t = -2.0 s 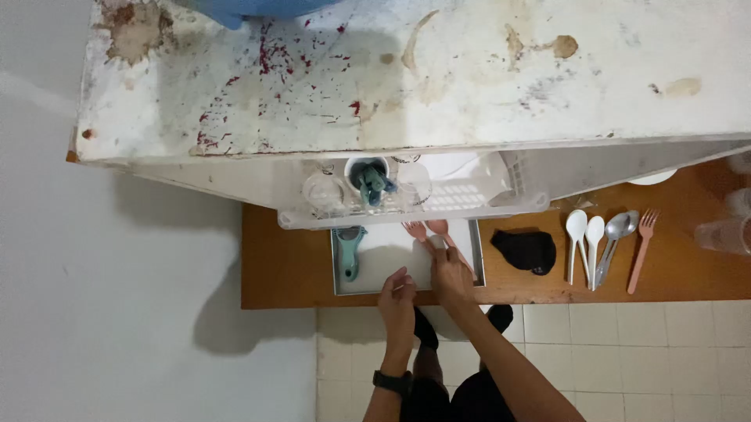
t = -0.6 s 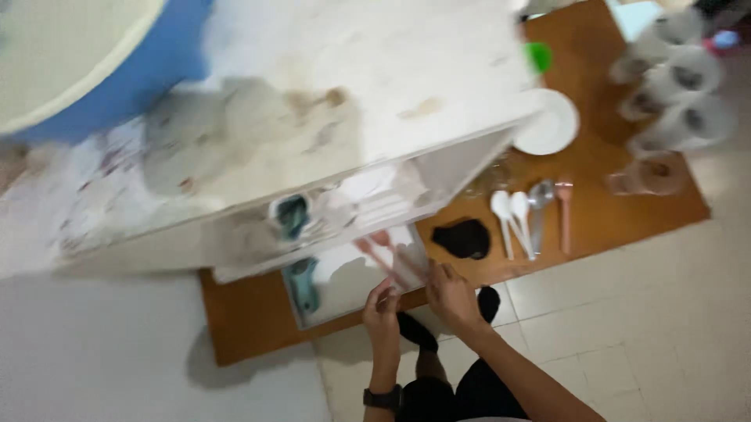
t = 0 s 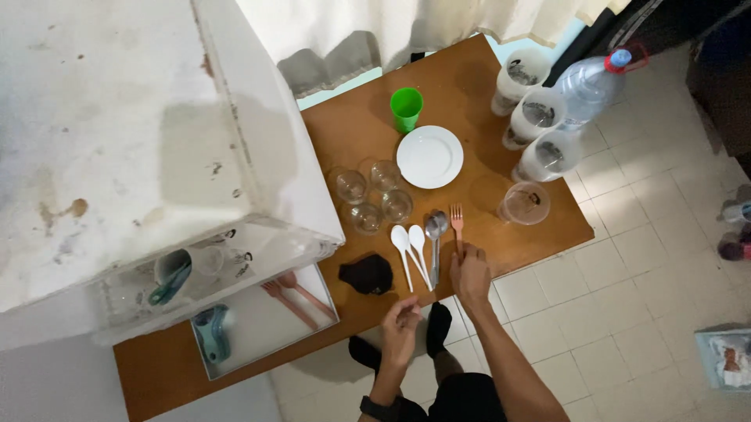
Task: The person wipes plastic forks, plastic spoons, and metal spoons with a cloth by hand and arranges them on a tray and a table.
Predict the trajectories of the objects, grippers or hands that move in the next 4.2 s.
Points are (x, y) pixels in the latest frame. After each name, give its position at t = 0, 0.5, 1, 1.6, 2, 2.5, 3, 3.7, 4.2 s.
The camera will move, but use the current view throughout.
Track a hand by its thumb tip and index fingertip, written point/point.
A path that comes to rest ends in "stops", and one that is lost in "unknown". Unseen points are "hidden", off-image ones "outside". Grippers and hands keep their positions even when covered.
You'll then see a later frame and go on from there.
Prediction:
pink plastic fork: (458, 232) (446, 248) (316, 327) (290, 378) (302, 411) outside outside outside outside
black cloth: (367, 274) (367, 274) (366, 276) (357, 356) (350, 360) (373, 349) (360, 359) (346, 393) (356, 366)
left hand: (416, 313)/(417, 299) (419, 295)/(413, 288) (332, 327)/(343, 318) (309, 355)/(328, 342) (329, 380)/(348, 386) (356, 394)/(363, 401) (350, 401)/(363, 419) outside/(362, 421) (354, 404)/(365, 407)
right hand: (455, 253)/(463, 247) (445, 270)/(453, 268) (370, 305)/(370, 274) (345, 346)/(345, 341) (332, 384)/(335, 370) (350, 394)/(352, 386) (356, 362)/(366, 366) (357, 408)/(341, 421) (353, 386)/(352, 351)

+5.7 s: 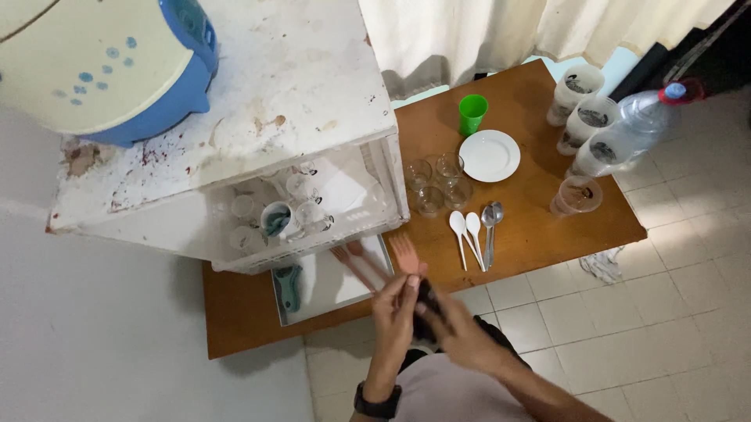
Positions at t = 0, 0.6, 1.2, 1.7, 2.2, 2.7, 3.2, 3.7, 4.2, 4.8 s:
pink plastic fork: (412, 272) (434, 303) (417, 297) (407, 275) (387, 288) (422, 293) (388, 309) (349, 300) (351, 282) (361, 266)
black cloth: (427, 312) (443, 267) (445, 269) (432, 290) (414, 324) (429, 273) (423, 259) stops
left hand: (414, 278)/(426, 278) (434, 301)/(442, 311) (417, 299)/(432, 309) (408, 278)/(413, 264) (382, 278)/(396, 277) (416, 309)/(426, 311) (383, 328)/(394, 327) (358, 305)/(366, 311) (357, 290)/(359, 287) (348, 307)/(347, 299)
right hand: (422, 314)/(414, 287) (439, 262)/(440, 244) (443, 261)/(438, 250) (429, 279)/(435, 263) (408, 324)/(400, 311) (424, 262)/(422, 251) (421, 252)/(424, 240) (393, 278)/(396, 274) (366, 301)/(367, 295) (368, 279)/(373, 276)

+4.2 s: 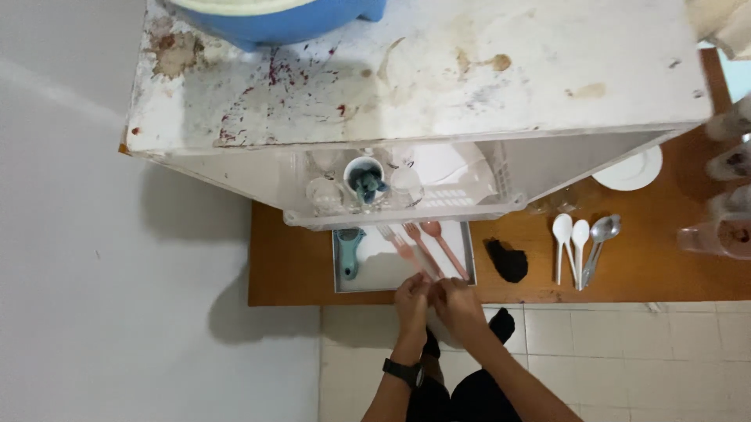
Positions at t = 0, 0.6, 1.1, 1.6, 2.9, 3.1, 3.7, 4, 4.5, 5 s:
pink plastic fork: (419, 270) (428, 251) (427, 251) (426, 250) (420, 259) stops
black cloth: (508, 261) (508, 261) (508, 261) (508, 261) (508, 261) (508, 261) (508, 261) (508, 261) (490, 285) (540, 342)
metal spoon: (595, 249) (595, 249) (595, 249) (595, 249) (587, 239) (593, 241) (550, 283) (496, 300) (459, 307) (503, 321)
left hand: (425, 281)/(424, 276) (411, 298)/(409, 286) (410, 298)/(409, 286) (412, 297)/(410, 285) (540, 288)/(537, 277) (543, 287)/(540, 277) (537, 278)/(533, 274) (490, 286)/(497, 289) (469, 295)/(469, 304) (527, 324)/(518, 321)
right hand: (436, 297)/(438, 290) (433, 267)/(439, 266) (432, 266)/(439, 269) (433, 265)/(439, 270) (584, 247)/(589, 253) (588, 249)/(592, 254) (550, 288)/(547, 291) (512, 286)/(510, 278) (492, 297)/(497, 278) (547, 357)/(561, 351)

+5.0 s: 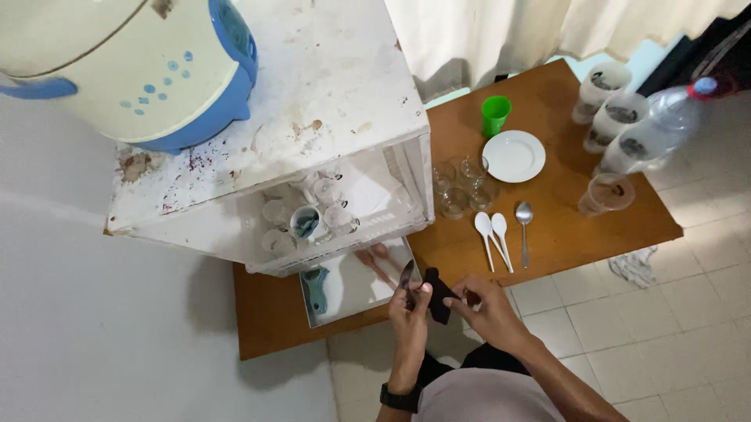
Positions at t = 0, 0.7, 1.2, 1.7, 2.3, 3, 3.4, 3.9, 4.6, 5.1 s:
black cloth: (439, 295) (465, 304) (473, 318) (467, 302) (467, 282) (458, 276) (458, 288) (466, 318) (465, 273) (468, 278)
metal spoon: (408, 287) (429, 303) (447, 317) (442, 302) (436, 298) (461, 249) (460, 257) (442, 280) (450, 290) (455, 298)
left hand: (426, 285)/(426, 286) (459, 312)/(460, 331) (441, 325)/(447, 324) (427, 312)/(437, 301) (432, 300)/(434, 299) (456, 298)/(464, 308) (463, 299)/(473, 305) (437, 274)/(449, 274) (460, 289)/(467, 290) (457, 300)/(466, 305)
right hand: (444, 304)/(454, 297) (468, 304)/(468, 278) (470, 323)/(466, 308) (482, 305)/(461, 284) (468, 275)/(461, 271) (456, 270)/(450, 269) (456, 284)/(447, 284) (459, 314)/(452, 297) (478, 294)/(468, 271) (479, 270)/(446, 269)

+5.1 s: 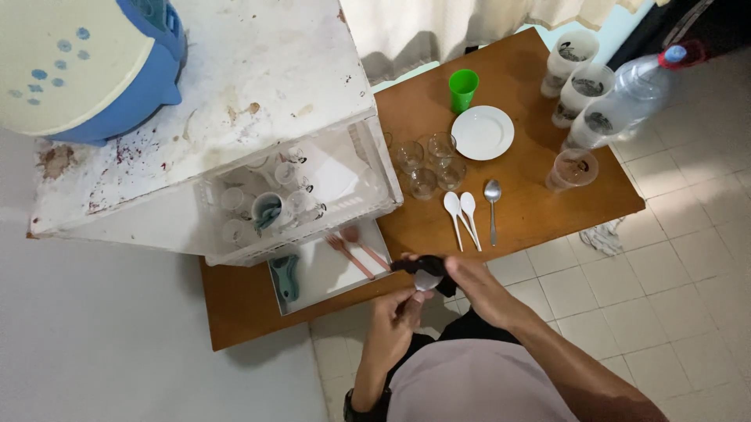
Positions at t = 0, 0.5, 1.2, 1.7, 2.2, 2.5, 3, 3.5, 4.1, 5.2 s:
black cloth: (432, 271) (425, 292) (433, 266) (432, 279) (432, 262) (418, 259) (419, 238) stops
metal spoon: (420, 290) (426, 272) (435, 249) (418, 250) (418, 292) (392, 307) (341, 299) (332, 268) (335, 253) (336, 261)
left hand: (422, 291)/(433, 295) (413, 304)/(421, 300) (427, 292)/(441, 305) (403, 275)/(406, 260) (419, 300)/(428, 303) (396, 308)/(402, 316) (341, 296)/(345, 299) (332, 268)/(336, 267) (328, 284)/(324, 277) (425, 272)/(425, 269)
right hand: (444, 261)/(410, 260) (446, 304)/(417, 289) (430, 270)/(416, 265) (423, 284)/(415, 280) (429, 266)/(421, 257) (410, 264)/(413, 257) (380, 267)/(383, 265) (342, 288)/(342, 281) (350, 274)/(350, 260) (492, 220)/(504, 217)

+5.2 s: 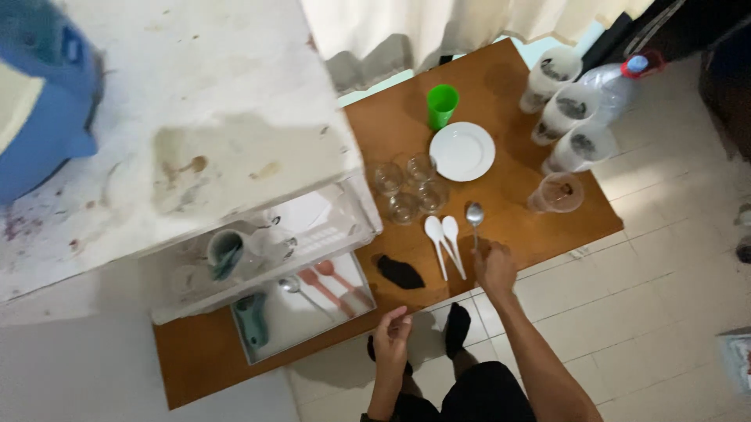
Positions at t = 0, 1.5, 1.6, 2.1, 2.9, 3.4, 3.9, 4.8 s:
black cloth: (400, 273) (387, 273) (387, 276) (386, 338) (442, 374) (430, 368) (442, 375) (428, 345)
metal spoon: (475, 231) (351, 341) (348, 348) (341, 340) (381, 347) (409, 352) (417, 373) hidden
left hand: (407, 316)/(407, 310) (353, 343)/(368, 342) (346, 345)/(363, 343) (358, 340)/(362, 346) (408, 350)/(412, 336) (420, 363)/(416, 374) (413, 387)/(415, 393) (411, 365)/(420, 373)
right hand: (475, 250)/(488, 245) (398, 298)/(385, 275) (397, 295)/(392, 275) (401, 342)/(408, 339) (444, 373)/(434, 360) (424, 376)/(417, 353) (429, 381)/(431, 368) (423, 338)/(416, 323)

